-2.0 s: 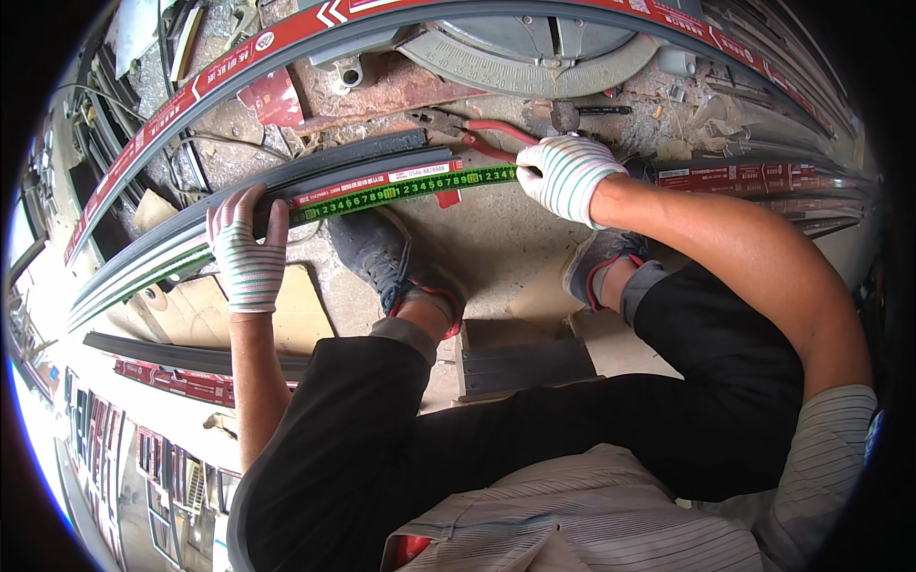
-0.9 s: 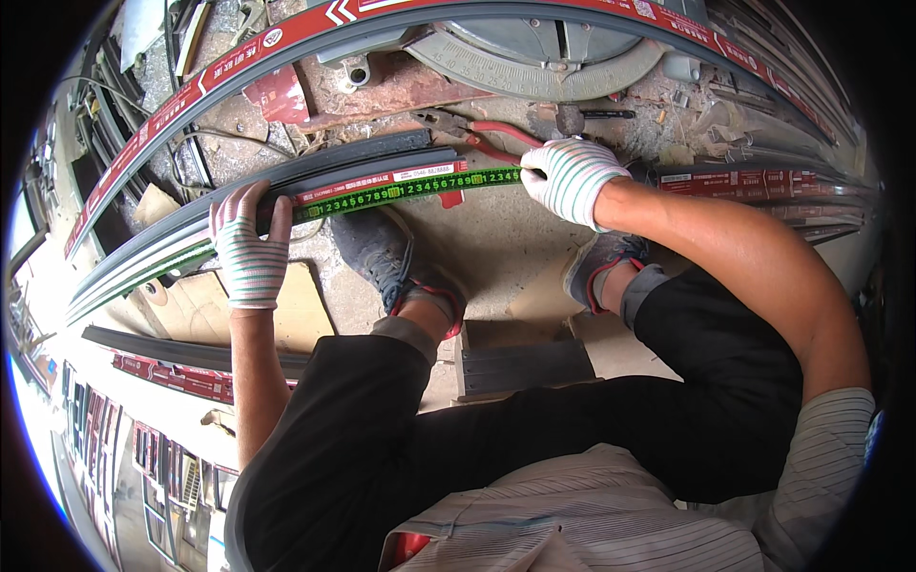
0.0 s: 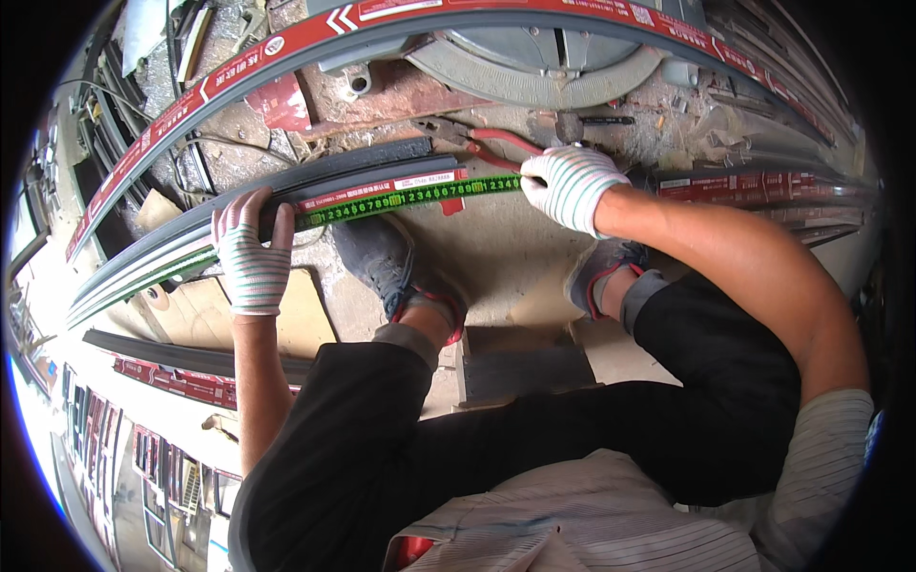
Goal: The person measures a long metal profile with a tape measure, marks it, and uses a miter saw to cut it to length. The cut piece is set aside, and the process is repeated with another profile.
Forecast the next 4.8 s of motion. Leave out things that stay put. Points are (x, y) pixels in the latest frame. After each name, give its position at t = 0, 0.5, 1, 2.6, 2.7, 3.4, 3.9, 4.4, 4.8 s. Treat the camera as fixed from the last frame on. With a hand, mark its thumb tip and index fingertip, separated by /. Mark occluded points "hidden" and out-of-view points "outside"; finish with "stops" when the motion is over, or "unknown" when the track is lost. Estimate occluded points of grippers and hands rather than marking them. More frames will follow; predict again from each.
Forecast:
tape measure with green blade: (381, 203) (312, 219) (264, 186) (281, 70) (319, 49) (398, 25) stops
cut gray profile with red film: (286, 212) (267, 222) stops
left hand: (282, 208)/(268, 189) (277, 220)/(249, 196) (247, 218)/(203, 187) (219, 124)/(207, 94) (219, 114)/(206, 83) (233, 116)/(221, 62) (232, 120)/(226, 71) (230, 125)/(225, 77) (222, 128)/(220, 79)
right hand: (530, 183)/(537, 182) (537, 180)/(543, 181) (574, 138)/(573, 131) (644, 24)/(639, 21) (644, 25)/(638, 21) (635, 28)/(631, 29) (633, 28)/(632, 36) (622, 23)/(613, 26) (609, 21)/(605, 28)

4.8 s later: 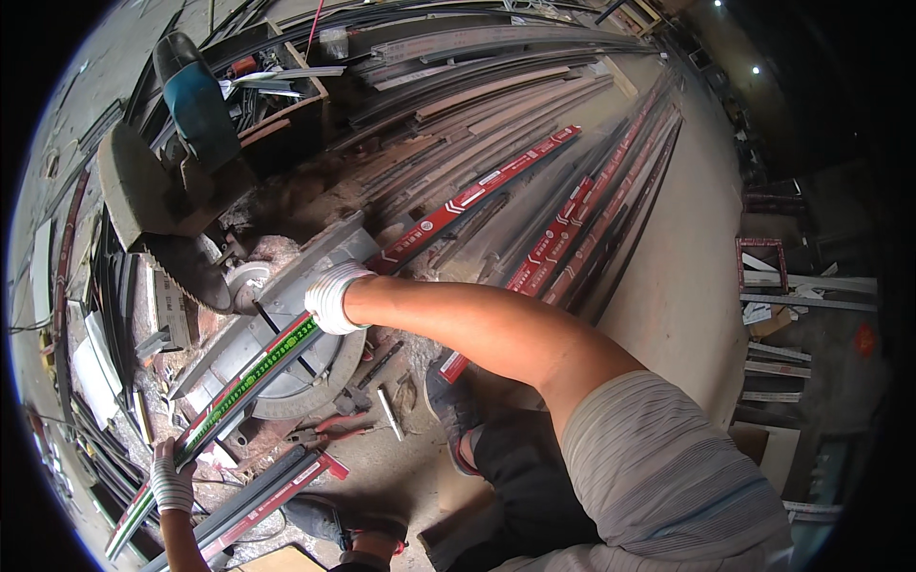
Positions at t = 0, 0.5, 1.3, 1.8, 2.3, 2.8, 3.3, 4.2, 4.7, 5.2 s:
left hand: (190, 471)/(172, 441) (189, 470)/(167, 437) outside/(265, 569) outside/(312, 553) outside/(308, 552) stops
right hand: (321, 316)/(330, 313) (323, 317)/(325, 311) (330, 317)/(323, 309) (321, 318)/(315, 308) stops

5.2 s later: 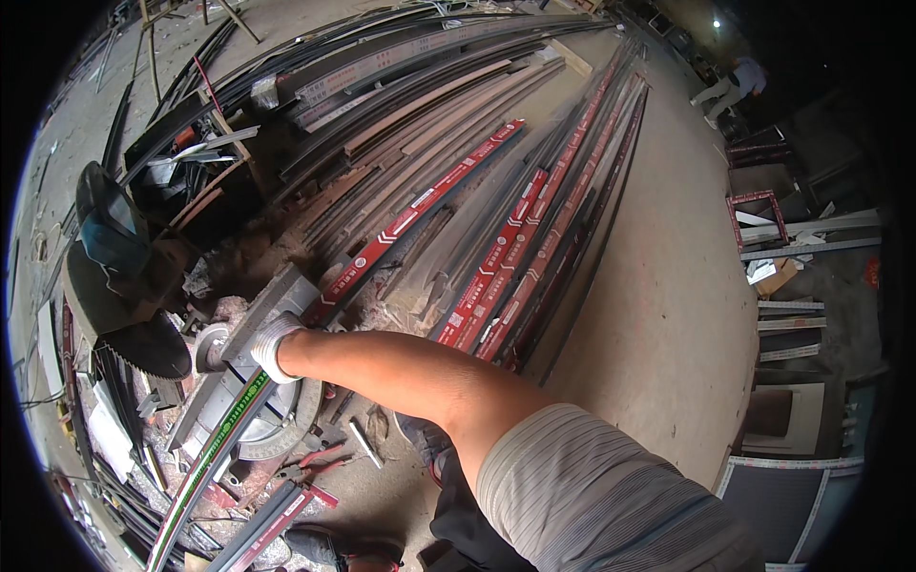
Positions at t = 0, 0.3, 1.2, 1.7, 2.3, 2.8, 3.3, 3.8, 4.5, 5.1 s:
tape measure with green blade: (220, 438) (221, 437) (210, 451) (203, 462) (208, 495) (280, 562) (313, 550) (323, 537) (324, 525) (321, 523)
right hand: (279, 370)/(272, 358) (280, 366)/(274, 355) (278, 367)/(273, 357) (281, 359)/(284, 352) (300, 382)/(303, 376) (362, 449)/(365, 442) (381, 453)/(386, 448) (385, 455)/(383, 444) (386, 458)/(381, 447) (390, 461)/(377, 447)

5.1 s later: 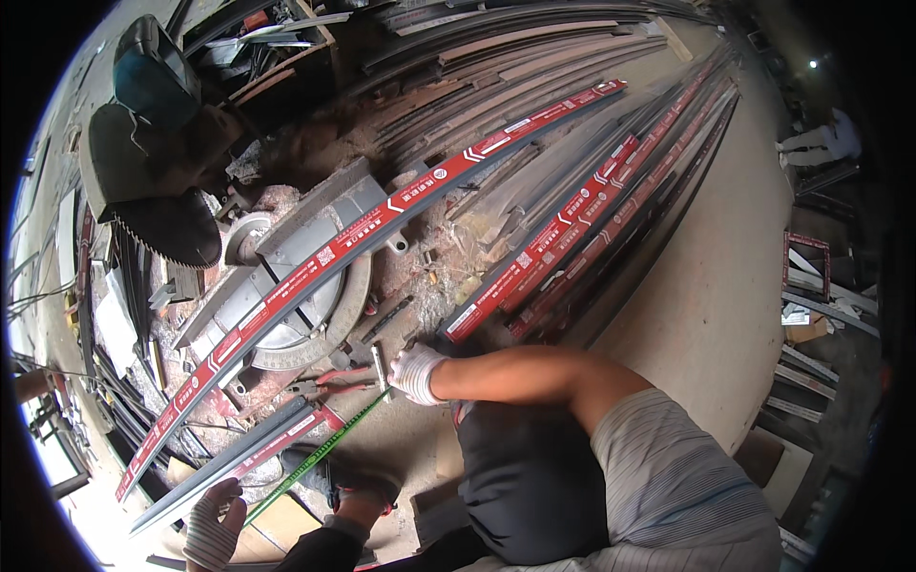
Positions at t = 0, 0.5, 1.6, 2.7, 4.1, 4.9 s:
tape measure with green blade: (323, 449) (324, 450) (320, 453) (372, 429) stops
short gray profile with bright red film: (550, 239) (550, 239) (550, 239) (550, 239) (553, 204) (579, 207)
right hand: (412, 395)/(401, 377) (411, 394)/(401, 377) (413, 393)/(400, 379) (483, 295)/(502, 286) (472, 246)/(477, 256) (525, 251)/(518, 258)

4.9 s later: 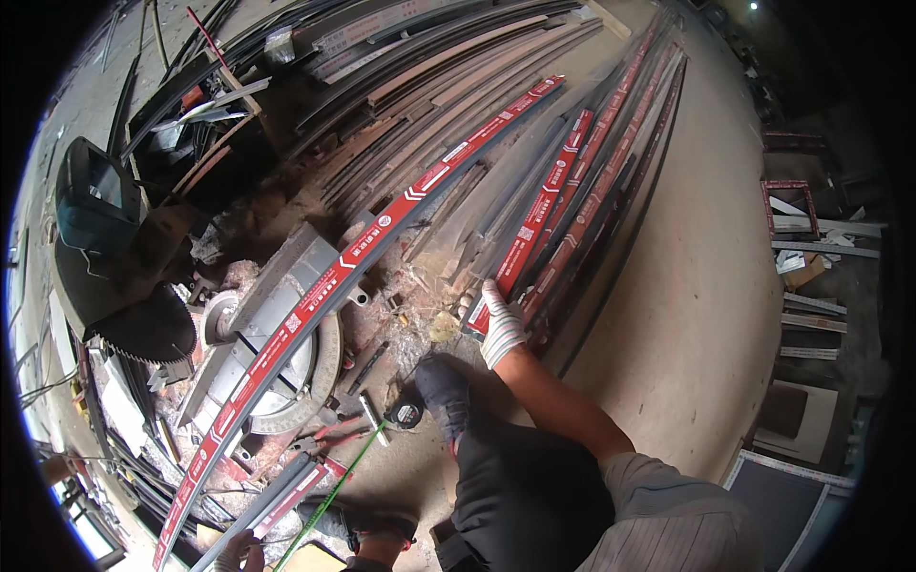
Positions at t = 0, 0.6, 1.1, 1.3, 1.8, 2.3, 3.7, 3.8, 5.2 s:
short gray profile with bright red film: (532, 220) (531, 211) (515, 212) stops
long dark profile with red film: (604, 186) (604, 186) (604, 186) (604, 186) (617, 170) (628, 161) (631, 165) (631, 165) (617, 178)
right hand: (487, 277)/(483, 283) (483, 263)/(478, 272) (472, 277)/(467, 292) (516, 290)/(523, 295) (500, 318)/(531, 324) (496, 319)/(514, 328) (495, 312)/(518, 318) (495, 312)/(518, 318) (497, 315)/(502, 325)

